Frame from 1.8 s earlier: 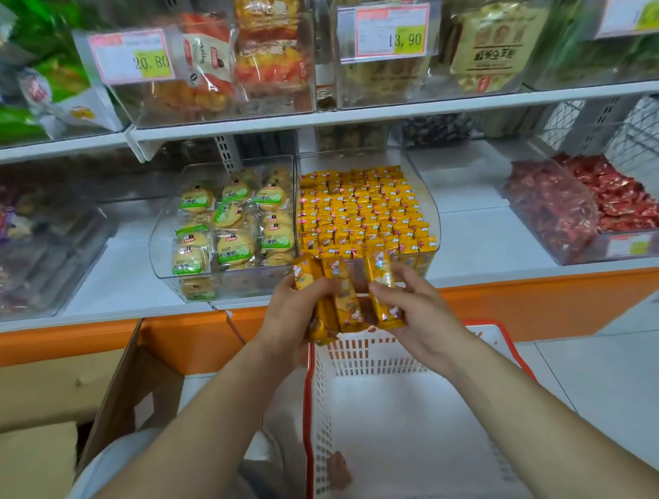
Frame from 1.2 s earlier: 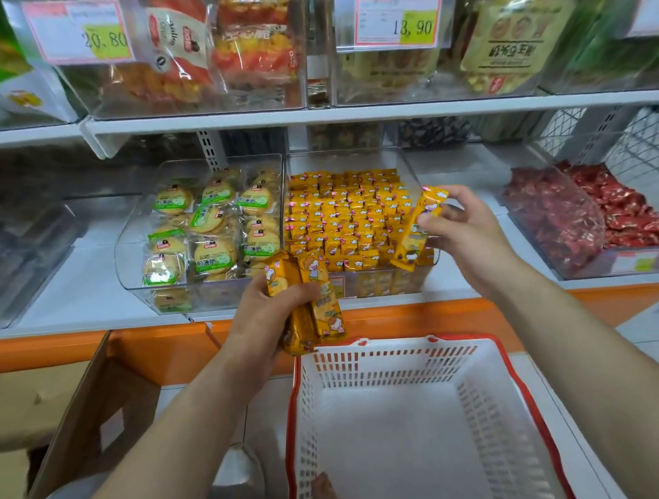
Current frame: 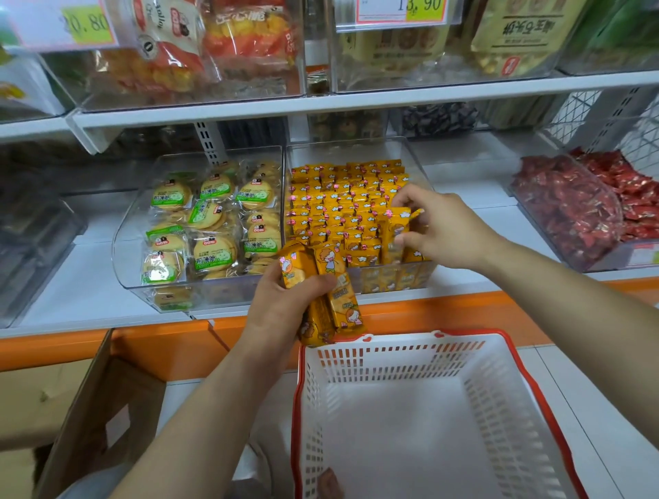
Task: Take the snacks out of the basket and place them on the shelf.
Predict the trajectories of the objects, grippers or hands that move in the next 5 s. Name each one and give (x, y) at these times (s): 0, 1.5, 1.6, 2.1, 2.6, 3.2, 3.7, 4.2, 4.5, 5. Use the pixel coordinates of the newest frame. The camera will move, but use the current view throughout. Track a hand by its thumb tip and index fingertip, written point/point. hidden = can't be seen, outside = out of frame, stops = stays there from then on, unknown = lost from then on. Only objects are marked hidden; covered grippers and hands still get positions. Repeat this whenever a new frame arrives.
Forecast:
yellow snack packet: (393, 237) (402, 243) (402, 243) (396, 242) (393, 248) (392, 256) (395, 255) (395, 255) hidden hidden
yellow snack packet: hidden hidden hidden hidden hidden hidden (365, 210) (397, 208) (400, 221) (381, 240)
yellow snack packet: (339, 288) hidden hidden (353, 187) stops
left hand: (339, 282)/(320, 260) (391, 203)/(385, 158) (397, 207)/(398, 199) (382, 224)/(383, 229) (383, 221)/(387, 226) (384, 236)/(387, 237) (370, 220)/(356, 220) (364, 221)/(368, 218) (370, 244)/(370, 243) (360, 225)/(365, 228)
right hand: (394, 243)/(394, 214) (403, 240)/(398, 225) (402, 241)/(398, 226) (396, 235)/(392, 228) (390, 240)/(393, 237) (388, 252)/(390, 252) (395, 231)/(391, 226) (407, 194)/(411, 172) (407, 220)/(411, 192) (378, 244)/(371, 225)

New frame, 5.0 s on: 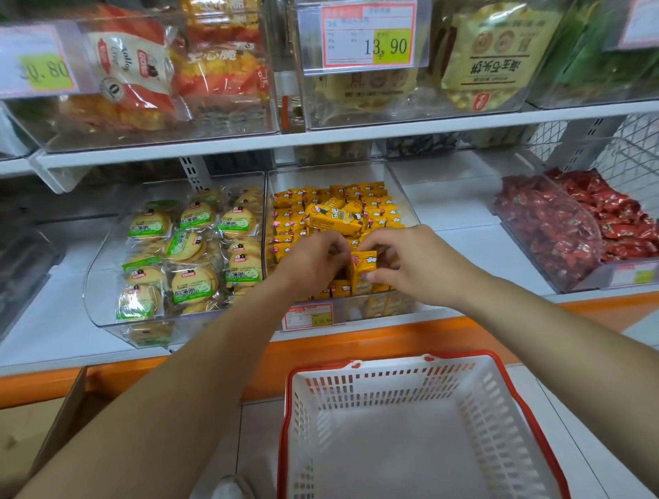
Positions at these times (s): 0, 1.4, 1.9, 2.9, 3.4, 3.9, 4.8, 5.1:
yellow snack packet: (362, 272) (342, 287) hidden hidden hidden hidden hidden hidden
yellow snack packet: (334, 219) (340, 228) (390, 235) (338, 274) (340, 280) (342, 286) stops
left hand: (343, 252)/(348, 255) (335, 239)/(327, 214) (337, 277)/(338, 267) (323, 252)/(332, 255) (331, 255)/(336, 256) (335, 261)/(338, 262) (345, 230)/(328, 210) (342, 226)/(330, 211)
right hand: (360, 275)/(352, 256) (359, 228)/(354, 209) (380, 232)/(386, 200) (330, 279)/(321, 257) (330, 278)/(325, 258) (333, 288)/(331, 269) (354, 258)/(349, 258) (368, 226)/(371, 217)

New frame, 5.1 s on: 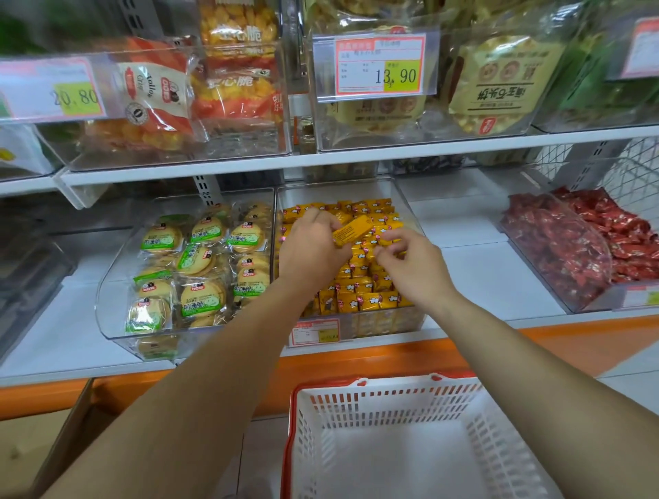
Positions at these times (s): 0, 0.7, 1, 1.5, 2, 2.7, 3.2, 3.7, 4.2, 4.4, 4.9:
yellow snack packet: (352, 230) (356, 254) (365, 272) (365, 261) (337, 272) (327, 297) (330, 303) (330, 306) hidden hidden hidden
yellow snack packet: (331, 227) (331, 227) (331, 227) (331, 227) (331, 227) (331, 227) (331, 227) (333, 222) (341, 256) (333, 254) (321, 278)
left hand: (349, 243)/(337, 227) (335, 283)/(319, 252) (329, 292)/(322, 280) (329, 279)/(320, 281) (320, 265)/(317, 276) (322, 259)/(319, 270) (326, 279)/(324, 279) (327, 236)/(314, 221) (325, 258)/(325, 255) (305, 257)/(309, 249) (303, 266)/(299, 254)
right hand: (375, 243)/(378, 234) (356, 242)/(372, 222) (366, 271)/(377, 265) (359, 266)/(360, 222) (336, 276)/(345, 243) (322, 306)/(317, 288) (322, 304)/(321, 297) (335, 300)/(336, 290) (358, 252)/(364, 219) (342, 241)/(352, 222) (329, 260)/(337, 241)

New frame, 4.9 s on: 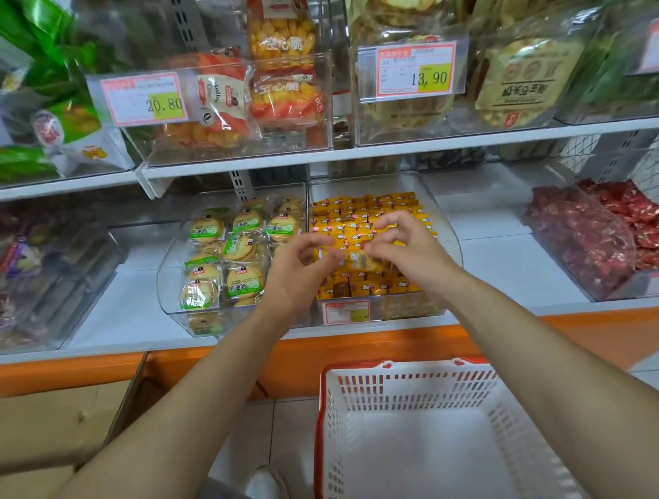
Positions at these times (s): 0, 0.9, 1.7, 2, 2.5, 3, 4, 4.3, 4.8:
yellow snack packet: (355, 260) (371, 257) (340, 276) (340, 288) (338, 291) hidden hidden hidden hidden
pink snack packet: hidden hidden hidden hidden hidden outside outside outside (374, 449)
left hand: (340, 249)/(336, 239) (342, 272)/(341, 265) (324, 258)/(332, 261) (335, 257)/(337, 262) (341, 271)/(344, 268) (323, 289)/(319, 250) (322, 464)/(295, 427) outside/(319, 473) (338, 471)/(325, 454)
right hand: (362, 244)/(369, 228) (371, 258)/(382, 228) (336, 281)/(340, 262) (339, 289)/(338, 281) (343, 287)/(339, 284) (336, 278)/(335, 265) (354, 480)/(353, 457) outside (383, 435)/(372, 429)

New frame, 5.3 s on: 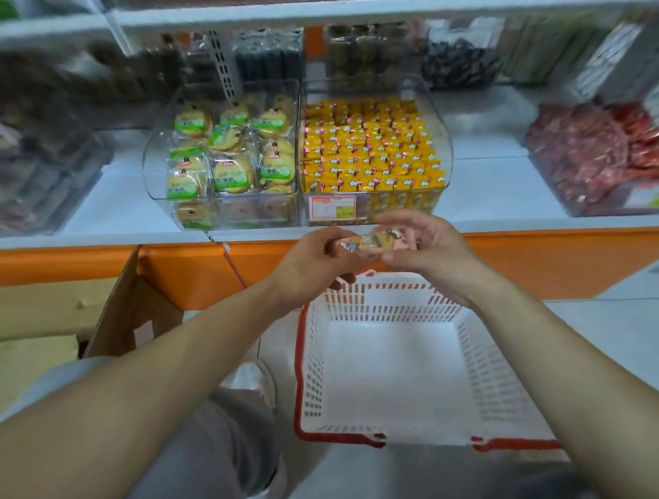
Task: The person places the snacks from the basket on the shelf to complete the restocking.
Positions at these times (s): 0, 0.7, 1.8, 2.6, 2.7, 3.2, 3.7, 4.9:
pink snack packet: (376, 243) (317, 140) (306, 163) (304, 156) (306, 156) (306, 160) hidden hidden
left hand: (369, 250)/(361, 240) (307, 188)/(287, 165) (306, 172)/(308, 161) (314, 179)/(309, 160) (315, 180)/(309, 166) (319, 180)/(313, 155) (309, 200)/(312, 191) (361, 165)/(352, 149)
right hand: (380, 254)/(375, 223) (329, 141)/(338, 117) (311, 166)/(309, 168) (305, 146)/(307, 150) (305, 148)/(307, 150) (309, 138)/(311, 139) (306, 158)/(302, 158) (368, 163)/(372, 143)

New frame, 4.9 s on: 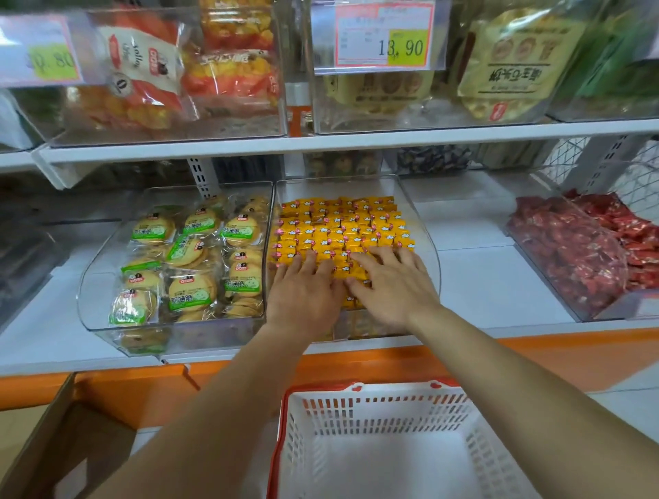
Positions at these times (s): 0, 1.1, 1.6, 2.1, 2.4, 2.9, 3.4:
left hand: (339, 276)/(329, 254) (330, 219)/(322, 203) (330, 220)/(323, 204) (347, 273)/(332, 244) (344, 262)/(340, 238) (346, 307)/(341, 272) (351, 310)/(344, 271)
right hand: (347, 275)/(351, 248) (346, 218)/(349, 201) (343, 220)/(349, 202) (353, 271)/(357, 243) (354, 253)/(358, 229) (362, 284)/(359, 254) (358, 284)/(355, 256)

